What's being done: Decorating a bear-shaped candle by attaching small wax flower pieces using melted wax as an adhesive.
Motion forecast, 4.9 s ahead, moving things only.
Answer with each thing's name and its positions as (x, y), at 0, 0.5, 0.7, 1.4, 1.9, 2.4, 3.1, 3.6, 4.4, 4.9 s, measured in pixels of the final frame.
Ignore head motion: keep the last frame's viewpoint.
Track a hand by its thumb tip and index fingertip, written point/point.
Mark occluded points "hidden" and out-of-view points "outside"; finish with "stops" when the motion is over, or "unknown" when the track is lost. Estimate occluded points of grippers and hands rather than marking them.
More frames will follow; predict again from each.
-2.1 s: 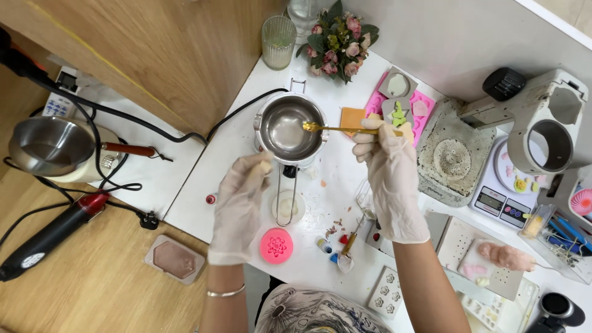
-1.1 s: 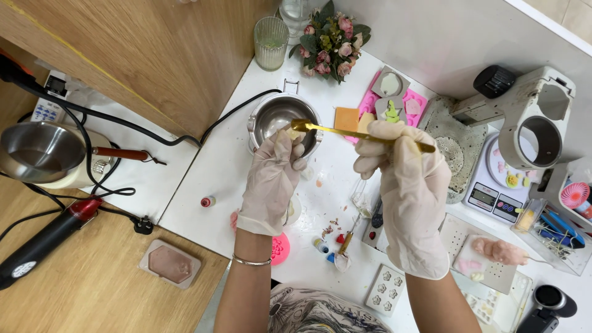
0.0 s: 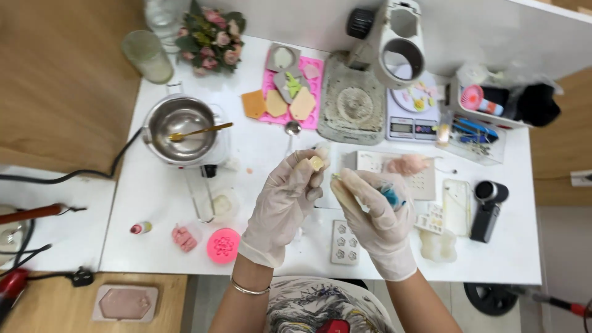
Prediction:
small pale yellow wax piece: (316, 163) (430, 217) (447, 226) (434, 222) (431, 217) (415, 196) (412, 191) stops
left hand: (300, 168)/(318, 155) (441, 218)/(452, 213) (451, 227)/(458, 221) (446, 225)/(445, 212) (439, 221)/(437, 211) (423, 220)/(416, 205) (430, 193)/(423, 176) (427, 194)/(415, 179) (388, 211)/(382, 197) (381, 217)/(374, 202)
right hand: (337, 181)/(347, 172) (448, 229)/(486, 220) (464, 232)/(494, 221) (445, 236)/(466, 223) (446, 227)/(480, 209) (432, 199)/(434, 190) (434, 189)/(433, 188) (432, 186)/(432, 186) (431, 187)/(435, 191) (433, 188)/(435, 190)

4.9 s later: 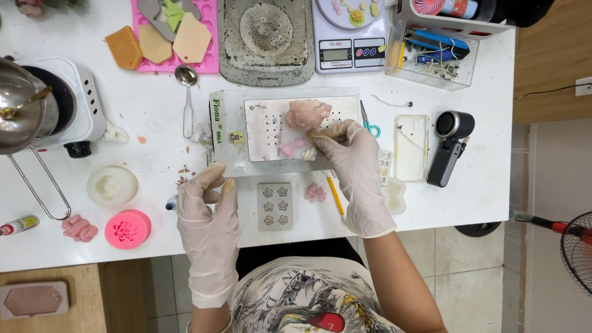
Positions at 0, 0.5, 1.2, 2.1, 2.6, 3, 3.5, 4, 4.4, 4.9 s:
gold long-handled spoon: (26, 104) (26, 104) (26, 104) (26, 104) (26, 104) (26, 104) (26, 104) (26, 104) (20, 105) (17, 113)
left hand: (233, 187)/(220, 170) (340, 202)/(327, 178) (428, 257)/(413, 251) unknown
right hand: (314, 136)/(320, 138) (421, 157)/(375, 148) (439, 162)/(443, 111) outside (363, 5)/outside outside (228, 206)/(208, 183) (17, 123)/(57, 96) (26, 87)/(43, 88) (4, 102)/(9, 99)

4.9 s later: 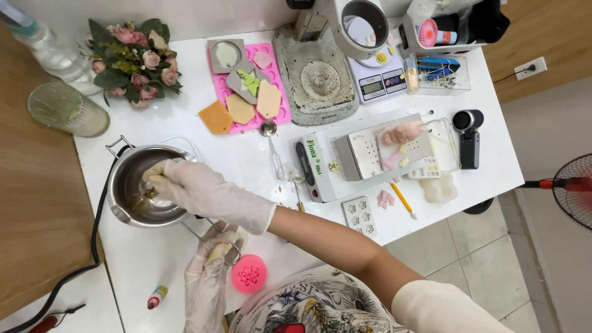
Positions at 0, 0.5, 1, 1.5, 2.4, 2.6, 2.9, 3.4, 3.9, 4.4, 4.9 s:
gold long-handled spoon: (151, 191) (195, 161) (203, 163) (199, 161) (171, 191) (177, 197) (182, 182) (188, 178) (161, 180) stops
small pale yellow wax piece: hidden hidden hidden hidden hidden hidden (143, 211) (159, 214) (281, 170) (370, 149) hidden
left hand: (220, 251)/(230, 239) (226, 245)/(227, 237) (231, 247)/(225, 239) (204, 254)/(209, 243) (116, 243)/(111, 213) (117, 238)/(113, 210) (120, 236)/(122, 210) (145, 234)/(150, 205) (278, 177)/(283, 158) (381, 149)/(375, 139) (392, 147)/(387, 142)
right hand: (155, 181)/(151, 179) (205, 150)/(195, 153) (223, 141)/(211, 152) (221, 139)/(207, 150) (196, 170)/(178, 182) (203, 185)/(190, 186) (212, 174)/(201, 179) (183, 185)/(177, 178) (343, 203)/(336, 188) (438, 192)/(427, 181) (451, 186)/(440, 176)

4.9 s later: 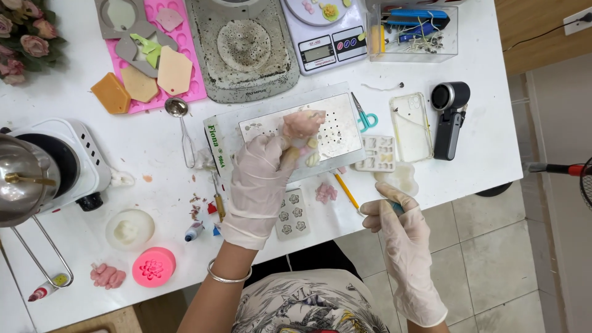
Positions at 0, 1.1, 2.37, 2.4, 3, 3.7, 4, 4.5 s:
small pink wax piece: hidden hidden hidden hidden outside (354, 20) (303, 142) (282, 139)
left hand: (299, 155)/(290, 149) (296, 156)/(286, 142) (291, 144)/(272, 131) (288, 146)/(268, 132) (221, 234)/(216, 231) (249, 221)/(240, 213) (258, 218)/(250, 211) (239, 242)/(231, 235)
right hand: (384, 206)/(380, 189) (387, 199)/(384, 183) (413, 131)/(409, 119) (418, 119)/(414, 107) outside (354, 23)/(360, 22) (304, 150)/(308, 142) (285, 146)/(291, 140)

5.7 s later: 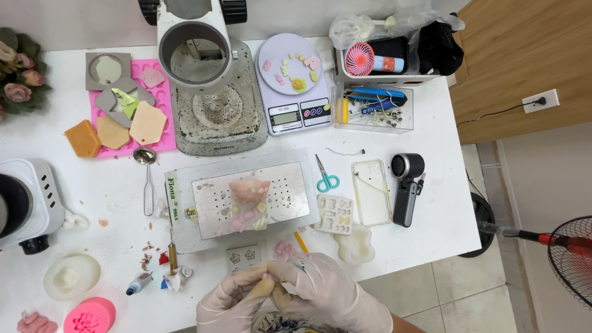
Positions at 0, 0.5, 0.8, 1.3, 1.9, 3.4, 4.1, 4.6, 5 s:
small pink wax piece: (266, 276) (271, 259) (275, 247) (246, 207) (326, 115) (297, 63) (293, 66) stops
left hand: (267, 282)/(262, 272) (282, 276)/(267, 258) (269, 256)/(262, 241) (215, 232)/(207, 221) (212, 249)/(206, 235) (200, 258)/(193, 250) (207, 256)/(197, 246) (202, 257)/(197, 251) (201, 261)/(196, 255)
right hand: (277, 278)/(272, 266) (290, 272)/(284, 251) (277, 260)/(279, 237) (249, 215)/(251, 206) (325, 117)/(333, 114) (301, 59)/(297, 64) (301, 62)/(302, 66) (303, 69)/(314, 61) (315, 55)/(306, 60)

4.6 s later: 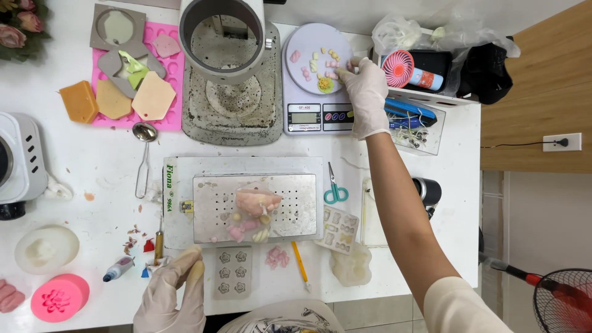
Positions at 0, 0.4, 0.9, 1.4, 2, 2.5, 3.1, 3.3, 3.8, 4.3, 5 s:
pink and white wax piece: (352, 65) (348, 62) (291, 225) (240, 227) (239, 228) (238, 227) (238, 225) (238, 226) (241, 228) (246, 221) (235, 224)
left hand: (199, 266)/(195, 258) (198, 270)/(193, 262) (211, 264)/(202, 248) (229, 240)/(224, 223) (231, 234)/(223, 222) (209, 236)/(206, 226) (224, 240)/(223, 220) (228, 238)/(226, 221) (229, 250)/(230, 228) (241, 242)/(246, 220) (238, 255)/(247, 235)
right hand: (339, 70)/(352, 64) (360, 62)/(348, 65) (304, 226)/(298, 225) (254, 229)/(256, 230) (246, 235)/(252, 223) (258, 241)/(261, 224) (240, 243)/(251, 214) (236, 247)/(249, 215) (251, 249)/(261, 220) (243, 246)/(258, 216) (241, 250)/(247, 227)

